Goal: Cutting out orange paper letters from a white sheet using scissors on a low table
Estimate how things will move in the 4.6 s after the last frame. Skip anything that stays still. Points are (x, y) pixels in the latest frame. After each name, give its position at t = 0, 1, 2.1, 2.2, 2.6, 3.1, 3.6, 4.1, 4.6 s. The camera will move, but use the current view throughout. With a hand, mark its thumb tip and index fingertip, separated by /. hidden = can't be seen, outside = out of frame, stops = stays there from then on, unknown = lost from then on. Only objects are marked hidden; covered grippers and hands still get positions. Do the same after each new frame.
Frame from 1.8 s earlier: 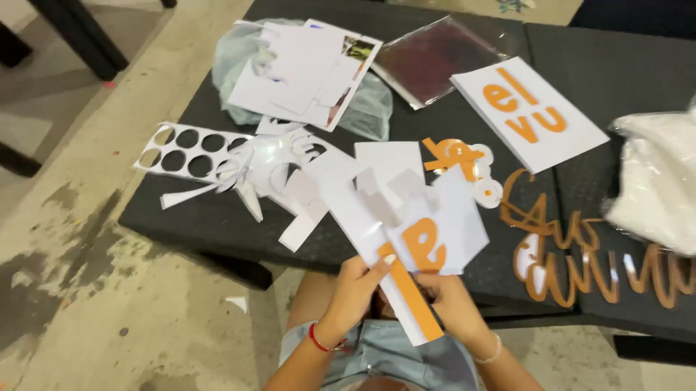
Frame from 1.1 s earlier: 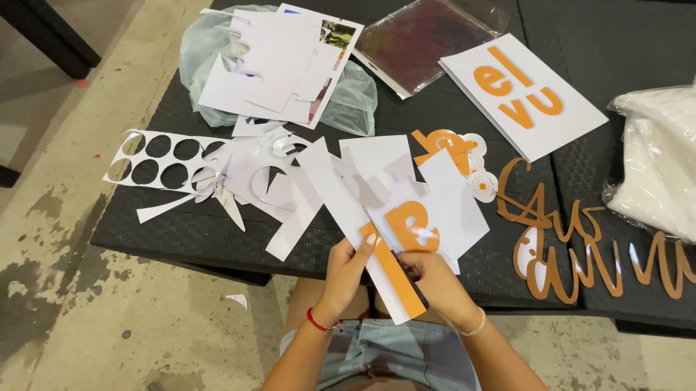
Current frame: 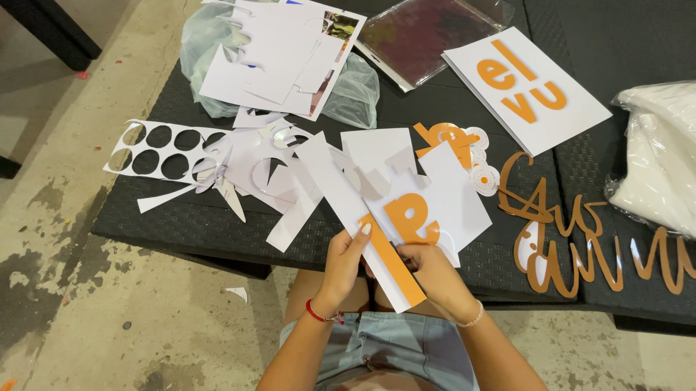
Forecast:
black-handled scissors: (389, 245) (394, 242) (442, 284) (440, 284) (435, 283) (439, 282) (441, 280) (442, 274) (389, 193)
orange paper strip (letter l): (393, 261) (392, 260) (359, 337) (360, 337) (361, 340) (364, 338) (365, 340) (369, 332) (344, 225)
white sheet with orange letter e: (411, 219) (411, 223) (459, 264) (459, 262) (456, 263) (456, 263) (453, 267) (453, 260) (386, 241)
left hand: (366, 227)/(376, 245) (377, 230)/(376, 227) (391, 300)/(387, 300) (392, 300)/(382, 302) (394, 300)/(393, 296) (397, 295)/(385, 301) (401, 297)/(382, 304) (403, 289)/(376, 297) (371, 185)/(350, 197)
right hand: (378, 277)/(375, 257) (380, 281)/(379, 260) (442, 334)/(435, 314) (438, 334)/(435, 316) (435, 334)/(431, 315) (438, 334)/(435, 314) (440, 330)/(437, 310) (438, 321)/(444, 312) (390, 230)/(405, 230)

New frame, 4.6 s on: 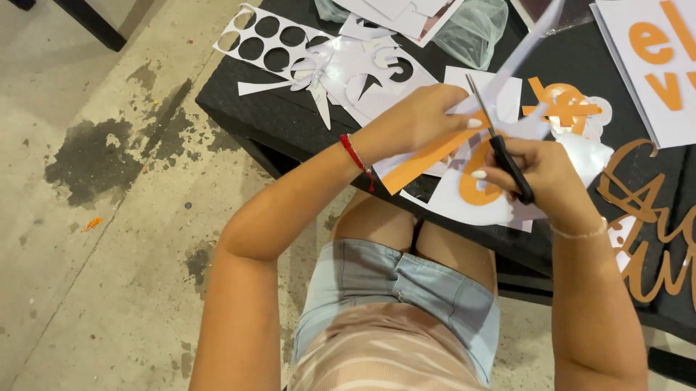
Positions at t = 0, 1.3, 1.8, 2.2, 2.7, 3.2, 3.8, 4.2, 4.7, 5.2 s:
black-handled scissors: (493, 134) (571, 236) (478, 272) (477, 267) (478, 267) (477, 265) (475, 266) stops
orange paper strip (letter l): (435, 153) (475, 186) (477, 182) (484, 187) (485, 189) (486, 190) (483, 194) (477, 199) (475, 209) (474, 207)
white sheet with orange letter e: (480, 177) (465, 189) stops
narrow white paper strip: hidden (501, 188) (502, 184) (512, 189) (512, 192) (512, 193) (510, 196) (503, 202) (501, 210) (499, 210)
left hand: (480, 118)/(453, 125) (476, 225)/(477, 237) (465, 233)/(462, 244) (472, 239)/(469, 247) (472, 243)/(470, 249) (474, 241)/(471, 249) (472, 241)/(468, 251) (463, 231)/(460, 248) (461, 241)/(461, 252) (462, 238)/(461, 253)
right hand: (480, 172)/(495, 177) (490, 239)/(515, 234) (438, 298)/(445, 277) (440, 288)/(450, 278) (440, 287)/(450, 280) (445, 285)/(451, 282) (439, 285)/(450, 283) (436, 288)/(448, 284) (434, 293)/(446, 284) (434, 285)/(446, 285)

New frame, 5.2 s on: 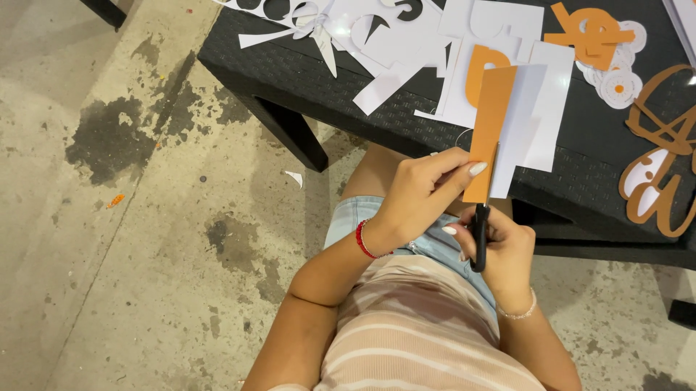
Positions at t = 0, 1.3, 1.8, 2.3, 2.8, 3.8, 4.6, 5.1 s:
black-handled scissors: (485, 202) (487, 208) (491, 216) (488, 211) (504, 241) (499, 227) (498, 222) (493, 188)
orange paper strip (letter l): (489, 133) (481, 160) (478, 179) (476, 176) (473, 193) (486, 225) (485, 219) (481, 181)
narrow white paper strip: (517, 133) (508, 155) (503, 169) (501, 167) (502, 172) (513, 192) (511, 188) (506, 136)
left hand: (477, 165)/(476, 184) (473, 168)/(475, 179) (471, 160)/(473, 173) (471, 161)/(472, 173) (473, 168)/(464, 187) (479, 202)/(481, 216) (478, 197)/(482, 212) (475, 134)/(478, 148)
right hand: (447, 225)/(461, 225) (450, 234)/(462, 232) (449, 240)/(461, 240) (450, 236)/(464, 240) (476, 272)/(475, 283) (456, 253)/(477, 246) (464, 244)/(476, 242) (461, 211)/(471, 208)

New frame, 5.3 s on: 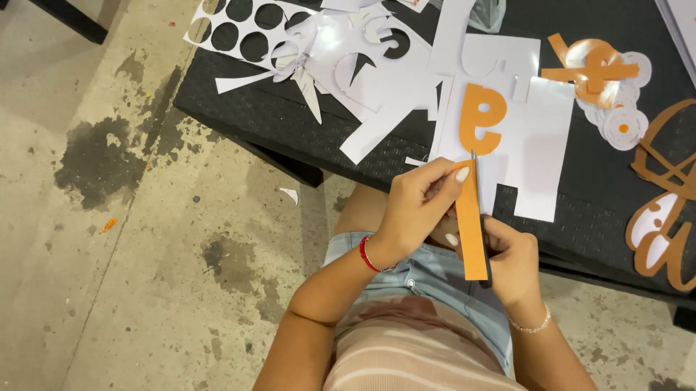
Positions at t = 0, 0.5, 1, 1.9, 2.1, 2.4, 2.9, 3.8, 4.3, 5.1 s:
black-handled scissors: (481, 217) (463, 182) (574, 199) (520, 218) (553, 231) (625, 260) (608, 223) (468, 276) (491, 252) (500, 222)
orange paper strip (letter l): (470, 220) (457, 179) (499, 177) (616, 98) stops
white sheet with orange letter e: (482, 118) (482, 118) (482, 118) (482, 118) (458, 126) (468, 150) (471, 151) (421, 159) (465, 192) (460, 199)
narrow white paper strip: (489, 187) (502, 120) (511, 72) (411, 192) (387, 221) stops
blank white notched paper piece: (541, 147) (541, 147) (541, 147) (541, 147) (524, 152) (528, 170) (539, 170) (525, 143) (571, 179) (556, 188)
left hand: (460, 173)/(464, 188) (443, 135)/(445, 155) (455, 151)/(472, 171) (404, 127)/(399, 91) (451, 210)/(461, 165) (447, 190)/(462, 178) (402, 228)/(397, 215) (407, 216)/(410, 215) (430, 239)/(436, 241) (429, 240)/(434, 244)
right hand: (450, 239)/(458, 237) (443, 217)/(451, 212) (506, 216)/(530, 206) (492, 228)/(524, 203) (505, 228)/(548, 211) (560, 243)/(595, 246) (542, 214)/(569, 215) (446, 311)/(448, 291) (455, 283)/(463, 279) (470, 258)/(480, 259)

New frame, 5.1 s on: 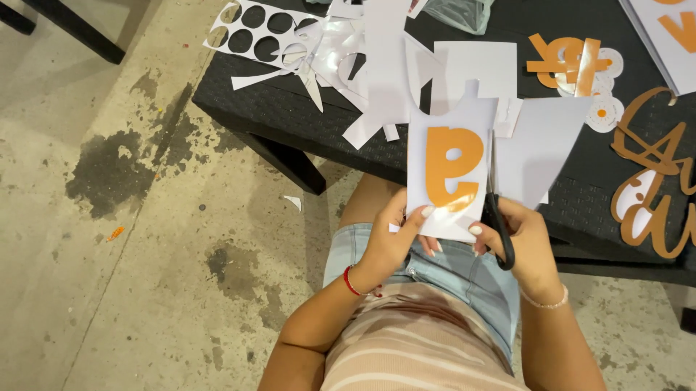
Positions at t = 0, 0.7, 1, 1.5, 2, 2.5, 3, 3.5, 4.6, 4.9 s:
black-handled scissors: (492, 192) (473, 158) (486, 189) (508, 204) (510, 207) (510, 210) (509, 210) (507, 211) (502, 221) (500, 222)
white sheet with orange letter e: (454, 166) (438, 145) (442, 159) (468, 191) (471, 191) (472, 187) (469, 195) (465, 200) (453, 203) (451, 203)
blank white notched paper piece: (537, 147) (520, 165) stops
left hand: (427, 207)/(431, 211) (422, 183)/(425, 190) (414, 197)/(416, 204) (429, 233)/(437, 229) (430, 232)/(436, 227) (423, 220)/(424, 205) (442, 232)/(437, 240) (436, 234)/(427, 243) (412, 224)/(404, 228) (410, 225)/(402, 228)
right hand: (466, 227)/(475, 229) (449, 181)/(462, 197) (468, 217)/(460, 207) (474, 228)/(487, 229) (486, 230)/(501, 245) (474, 233)/(485, 240) (466, 228)/(484, 234) (465, 227)/(483, 242) (475, 244)/(485, 244) (473, 248)/(484, 246)

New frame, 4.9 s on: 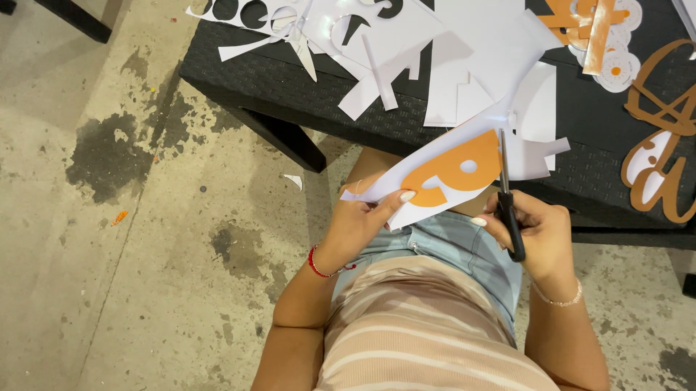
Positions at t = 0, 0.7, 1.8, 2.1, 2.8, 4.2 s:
black-handled scissors: (505, 190) (502, 192) (495, 197) (489, 201) (487, 183) (489, 89)
white sheet with orange letter e: (454, 171) (452, 184) (444, 187) (440, 193) (476, 221) (488, 141)
left hand: (410, 195)/(402, 199) (409, 201)/(407, 192) (399, 196)/(401, 183) (437, 186)/(424, 141) (459, 186)/(446, 195) (459, 108)/(449, 126)
right hand: (476, 218)/(488, 216) (473, 224)/(483, 215) (469, 228)/(487, 232) (473, 241)/(484, 228) (458, 238)/(457, 193) (461, 139)/(465, 146)

